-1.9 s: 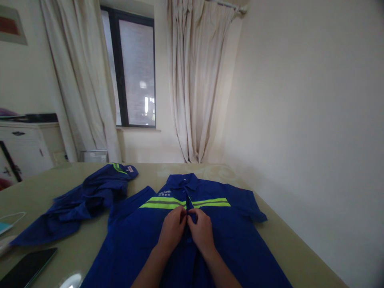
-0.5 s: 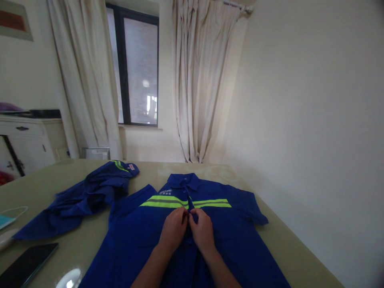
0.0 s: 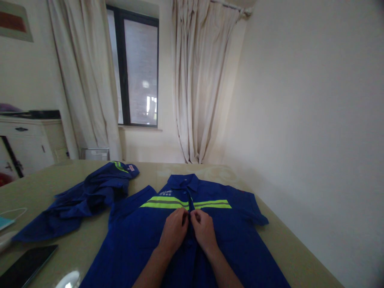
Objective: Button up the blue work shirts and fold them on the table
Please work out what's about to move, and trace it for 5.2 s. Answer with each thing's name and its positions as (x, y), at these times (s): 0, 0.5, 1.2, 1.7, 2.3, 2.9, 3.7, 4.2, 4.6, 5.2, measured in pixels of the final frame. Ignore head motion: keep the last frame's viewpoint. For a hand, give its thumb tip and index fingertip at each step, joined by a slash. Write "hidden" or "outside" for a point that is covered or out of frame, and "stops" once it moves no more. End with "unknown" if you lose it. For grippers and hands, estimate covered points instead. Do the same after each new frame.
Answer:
blue work shirt with wide reflective stripe: (189, 243) (189, 243) (188, 243) (187, 243) (188, 241) (188, 240) (189, 243) (188, 265) (187, 263) (189, 255)
left hand: (185, 216)/(189, 217) (186, 214)/(187, 217) (185, 216)/(186, 214) (183, 216)/(187, 216) (185, 216)/(189, 213) (186, 217)/(189, 217) (185, 212)/(187, 213) (182, 254)/(183, 232) (180, 236)/(182, 234) (181, 220)/(185, 220)
right hand: (192, 211)/(187, 217) (191, 217)/(187, 219) (191, 217)/(189, 217) (191, 217)/(188, 217) (192, 213)/(189, 213) (192, 213)/(190, 215) (195, 212)/(190, 210) (185, 222)/(190, 227) (192, 219)/(189, 217) (192, 219)/(188, 217)

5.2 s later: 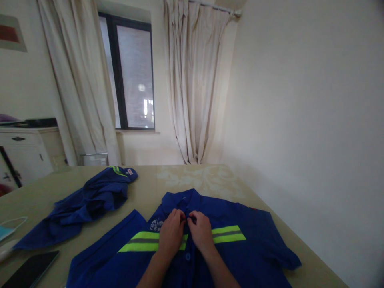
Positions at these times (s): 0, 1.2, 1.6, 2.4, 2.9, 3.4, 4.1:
left hand: (180, 220)/(184, 220) (183, 216)/(188, 218) (188, 215)/(188, 218) (183, 214)/(187, 214) (182, 218)/(187, 215) stops

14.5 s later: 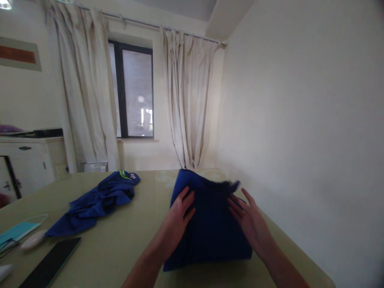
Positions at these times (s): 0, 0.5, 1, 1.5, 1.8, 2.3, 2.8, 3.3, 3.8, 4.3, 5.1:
blue work shirt with wide reflective stripe: (208, 222) (203, 215) (203, 186) (203, 183) (207, 180) stops
blue work shirt with thin pocket stripes: (98, 202) (98, 202) (98, 202) (98, 202) (95, 205) (127, 207) (154, 224) (178, 235) (179, 245) (174, 246) (173, 255)
right hand: (246, 209)/(242, 197) (202, 245)/(191, 234) (196, 210)/(199, 201) (200, 210)/(191, 203) (211, 205)/(206, 199) (206, 205)/(208, 195) (203, 204)/(205, 196) (203, 205)/(201, 201) (188, 220)/(184, 213) (203, 201)/(198, 203) (209, 174)/(205, 170)

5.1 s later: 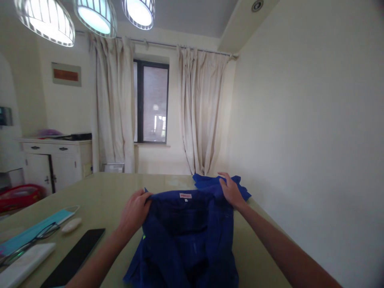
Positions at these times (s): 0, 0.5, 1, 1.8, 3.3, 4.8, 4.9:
blue work shirt with thin pocket stripes: (185, 252) (182, 223) (195, 225) (188, 219) (180, 210) (178, 208) (177, 209)
right hand: (220, 180)/(217, 176) (254, 130)/(252, 142) (205, 155)/(202, 159) (198, 240)/(199, 222) (175, 243)/(180, 226) (189, 215)/(190, 219) (187, 216)/(187, 220)

